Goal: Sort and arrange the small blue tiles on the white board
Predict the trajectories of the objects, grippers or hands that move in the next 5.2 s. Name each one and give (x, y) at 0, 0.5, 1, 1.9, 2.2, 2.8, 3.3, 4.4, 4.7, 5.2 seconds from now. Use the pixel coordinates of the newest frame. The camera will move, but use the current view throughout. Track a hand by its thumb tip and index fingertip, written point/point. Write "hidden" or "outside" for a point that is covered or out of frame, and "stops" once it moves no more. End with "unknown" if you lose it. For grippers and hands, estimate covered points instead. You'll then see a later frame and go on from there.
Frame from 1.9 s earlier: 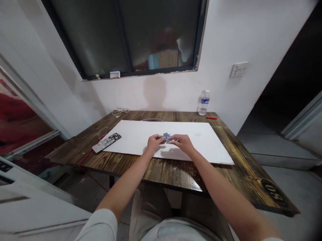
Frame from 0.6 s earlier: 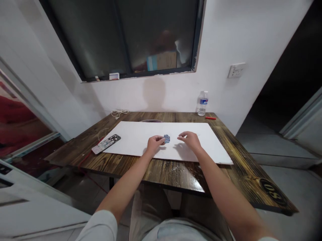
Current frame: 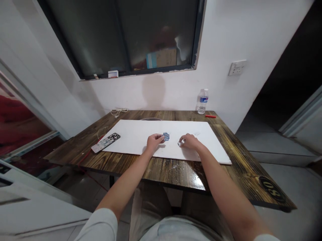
small blue tile: (179, 144) (174, 136) (171, 135) hidden hidden hidden hidden hidden hidden hidden
right hand: (181, 146)/(180, 142) (173, 136)/(174, 135) (170, 136)/(170, 135) (167, 138)/(166, 140) (166, 140)/(166, 139) (171, 136)/(169, 136) (186, 149)/(188, 145) (188, 147)/(189, 145) (188, 147)/(192, 144) (187, 146)/(189, 145)

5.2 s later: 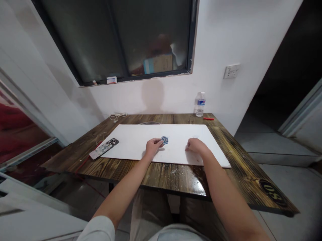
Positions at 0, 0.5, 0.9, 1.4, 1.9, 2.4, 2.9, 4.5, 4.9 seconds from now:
bunch of small blue tiles: (165, 140) (166, 140) (166, 141) (165, 140) (164, 140) (157, 137) (167, 141) (143, 152) (143, 152)
small blue tile: (187, 147) (171, 142) hidden hidden hidden hidden hidden hidden hidden
left hand: (165, 141)/(162, 140) (165, 141)/(163, 141) (166, 143)/(163, 143) (164, 142)/(162, 142) (163, 141)/(161, 140) (157, 137)/(155, 137) (166, 144)/(165, 143) (142, 154)/(139, 154) (142, 154)/(139, 154)
right hand: (187, 150)/(189, 148) (171, 143)/(171, 143) (168, 143)/(165, 147) (167, 144)/(163, 145) (166, 145)/(163, 145) (179, 137)/(181, 129) (187, 142)/(185, 142) unknown

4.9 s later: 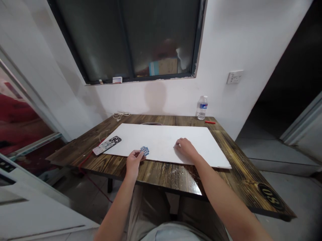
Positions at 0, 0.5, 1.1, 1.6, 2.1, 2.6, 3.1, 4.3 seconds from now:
bunch of small blue tiles: (145, 151) (145, 151) (152, 156) (152, 156) (151, 156) (151, 154) (141, 150) (143, 151)
small blue tile: (178, 145) (170, 145) hidden hidden hidden hidden hidden hidden
left hand: (144, 152)/(141, 152) (145, 152)/(142, 153) (152, 157)/(149, 157) (151, 157)/(149, 156) (151, 157)/(150, 156) (149, 154)/(148, 154) (141, 151)/(139, 151) (142, 151)/(140, 152)
right hand: (177, 145)/(176, 146) (168, 147)/(170, 144) (156, 156)/(154, 157) (154, 159)/(150, 157) (153, 159)/(150, 157) (155, 160)/(148, 153) (150, 164)/(149, 152) (152, 154)/(152, 154)

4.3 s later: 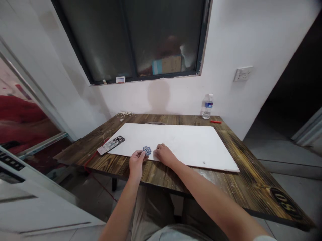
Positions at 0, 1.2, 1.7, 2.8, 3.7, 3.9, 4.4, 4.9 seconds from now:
bunch of small blue tiles: (147, 151) (149, 151) (149, 151) (145, 151) (151, 153) (152, 153) (153, 152) (155, 154)
left hand: (146, 151)/(144, 152) (148, 152)/(147, 153) (149, 152)/(146, 153) (145, 151)/(142, 153) (150, 154)/(148, 154) (151, 154)/(148, 155) (151, 154)/(150, 154) (153, 155)/(153, 156)
right hand: (155, 154)/(156, 154) (151, 152)/(154, 154) (151, 152)/(155, 155) (154, 163)/(151, 163) (153, 152)/(154, 150) (153, 152)/(155, 150) (153, 152)/(154, 152) (157, 154)/(157, 154)

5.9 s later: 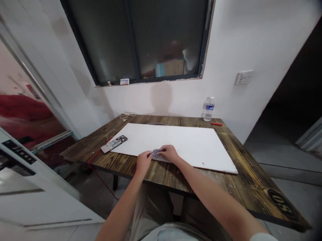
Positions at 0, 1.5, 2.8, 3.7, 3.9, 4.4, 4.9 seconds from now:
bunch of small blue tiles: (156, 153) (186, 135) (175, 139) (173, 139) (173, 138) (173, 138) (175, 140)
left hand: (154, 153)/(156, 152) (162, 158)/(161, 155) (176, 140)/(174, 140) (175, 142)/(174, 140) (174, 141)/(173, 140) stops
right hand: (157, 153)/(158, 153) (185, 135)/(183, 136) (176, 139)/(176, 137) (176, 137)/(177, 139) (176, 138)/(175, 136) (176, 138)/(174, 137) (177, 138)/(176, 139)

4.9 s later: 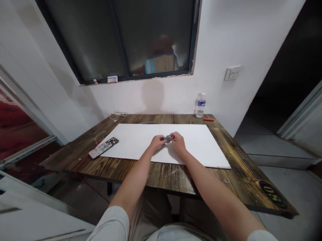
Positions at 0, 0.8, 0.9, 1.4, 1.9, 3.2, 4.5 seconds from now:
bunch of small blue tiles: (169, 139) (169, 138) (168, 137) (163, 135) (168, 138) (168, 142) (170, 137)
small blue tile: hidden hidden (172, 136) (174, 141) stops

